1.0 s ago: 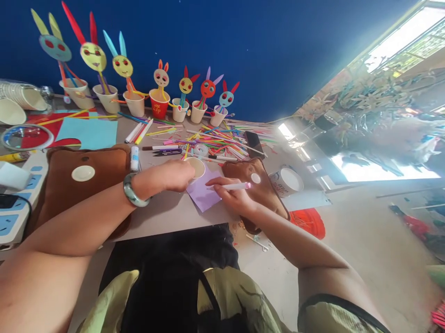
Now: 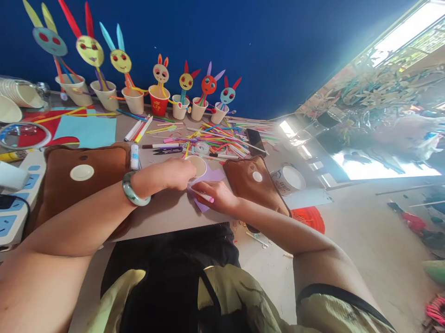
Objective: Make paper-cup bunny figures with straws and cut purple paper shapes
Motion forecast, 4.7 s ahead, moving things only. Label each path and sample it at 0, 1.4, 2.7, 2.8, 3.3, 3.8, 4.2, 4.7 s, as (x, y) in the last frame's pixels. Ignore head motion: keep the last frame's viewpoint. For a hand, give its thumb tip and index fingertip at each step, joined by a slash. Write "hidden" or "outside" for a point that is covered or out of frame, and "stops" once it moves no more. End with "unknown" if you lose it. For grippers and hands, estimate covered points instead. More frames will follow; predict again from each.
white marker with pink end: (203, 195) (213, 183) (214, 155) (212, 154) (201, 149) (189, 146) (180, 147) (174, 152)
right hand: (196, 195)/(194, 193) (208, 187)/(205, 185) (204, 165)/(204, 166) (203, 164)/(203, 165) (193, 160)/(195, 160) (187, 159)/(186, 160) (181, 161)/(182, 162) (176, 167)/(183, 161)

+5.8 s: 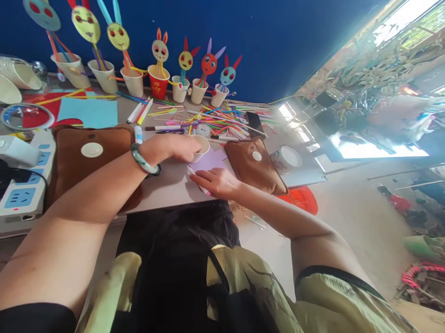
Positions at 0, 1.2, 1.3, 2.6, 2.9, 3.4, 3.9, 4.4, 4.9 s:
white paper cup: (202, 148) (201, 146) (201, 146) (180, 87) (172, 91) (173, 101) (173, 103) (170, 104) (168, 101)
white marker with pink end: (198, 180) (189, 178) (189, 178) (213, 176) (213, 175) (214, 175) (215, 174) (216, 172) (213, 175)
left hand: (189, 158)/(191, 158) (188, 158)/(189, 160) (189, 158)/(189, 160) (178, 116)/(181, 114) (167, 111)/(171, 111) (169, 115)/(166, 115) (172, 118)/(167, 116) (168, 120)/(170, 114) (165, 114)/(165, 116)
right hand: (200, 184)/(190, 177) (188, 177)/(188, 173) (189, 178)/(189, 174) (211, 184)/(205, 178) (209, 182)/(205, 177) (210, 182)/(206, 176) (208, 183)/(205, 176) (209, 183)/(207, 173) (207, 186)/(204, 175)

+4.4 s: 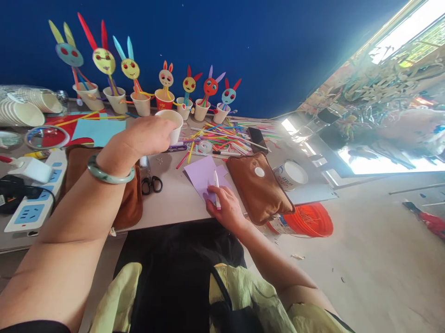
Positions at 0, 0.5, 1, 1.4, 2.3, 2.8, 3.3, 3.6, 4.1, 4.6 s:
white paper cup: (172, 126) (171, 124) (165, 124) (157, 121) (109, 134) (97, 125) (103, 131) stops
white marker with pink end: (216, 189) (213, 192) (209, 195) (210, 197) (210, 197) (210, 197) (212, 191) (214, 187) (213, 146) (214, 142)
left hand: (170, 139)/(172, 133) (167, 135)/(168, 136) (160, 132)/(166, 129) (147, 123)/(152, 123) (112, 118)/(103, 112) (144, 136)/(145, 135) (190, 177)/(191, 179) (199, 208)/(201, 207) (210, 206)/(205, 195) (198, 195)/(205, 189)
right hand: (209, 200)/(207, 190) (207, 203)/(204, 192) (202, 206)/(199, 195) (203, 206)/(199, 195) (203, 205)/(199, 196) (203, 206)/(199, 195) (202, 205)/(202, 187) (211, 200)/(205, 186) (214, 154)/(206, 146) (211, 151)/(207, 146)

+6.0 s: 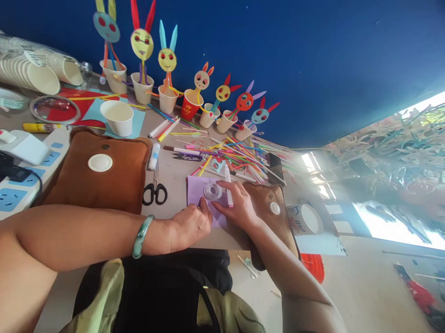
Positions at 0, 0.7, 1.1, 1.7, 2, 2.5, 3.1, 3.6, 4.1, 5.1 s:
white marker with pink end: (228, 186) (244, 152) (233, 158) (224, 178) (224, 180) (225, 180) (227, 180) (226, 179) (226, 178) (255, 178)
small clear tape roll: (213, 191) (231, 158) (219, 165) (211, 185) stops
right hand: (213, 201)/(217, 186) (229, 163)/(235, 151) (222, 173)/(222, 157) (215, 193)/(214, 177) (214, 194)/(214, 179) (212, 194)/(215, 177) (214, 193)/(217, 176) (212, 194)/(216, 176) (212, 194)/(216, 176) (241, 180)/(249, 174)

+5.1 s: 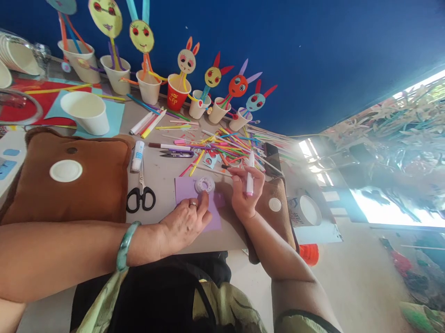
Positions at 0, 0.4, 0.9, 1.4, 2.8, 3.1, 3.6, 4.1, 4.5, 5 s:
white marker with pink end: (250, 174) (224, 178) (218, 177) (222, 176) (217, 180) (234, 173) (225, 177) (221, 178) (220, 180) (218, 181)
left hand: (197, 216)/(201, 210) (199, 216)/(204, 208) (198, 216)/(200, 211) (198, 220)/(199, 216) (196, 218)/(201, 210) (195, 219)/(200, 211) (196, 219)/(201, 211) (195, 219)/(200, 211) (193, 217)/(199, 210) (189, 223)/(194, 216)
right hand: (236, 177)/(244, 170) (210, 189)/(215, 173) (201, 194)/(207, 175) (205, 192)/(212, 174) (203, 196)/(206, 178) (217, 187)/(224, 171) (210, 192)/(216, 175) (204, 196)/(209, 177) (206, 197)/(208, 179) (204, 198)/(207, 181)

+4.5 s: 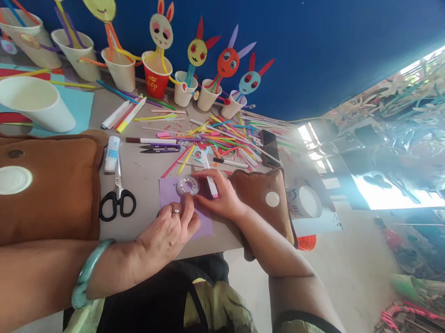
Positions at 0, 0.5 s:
left hand: (181, 219)/(189, 210) (177, 226)/(183, 217)

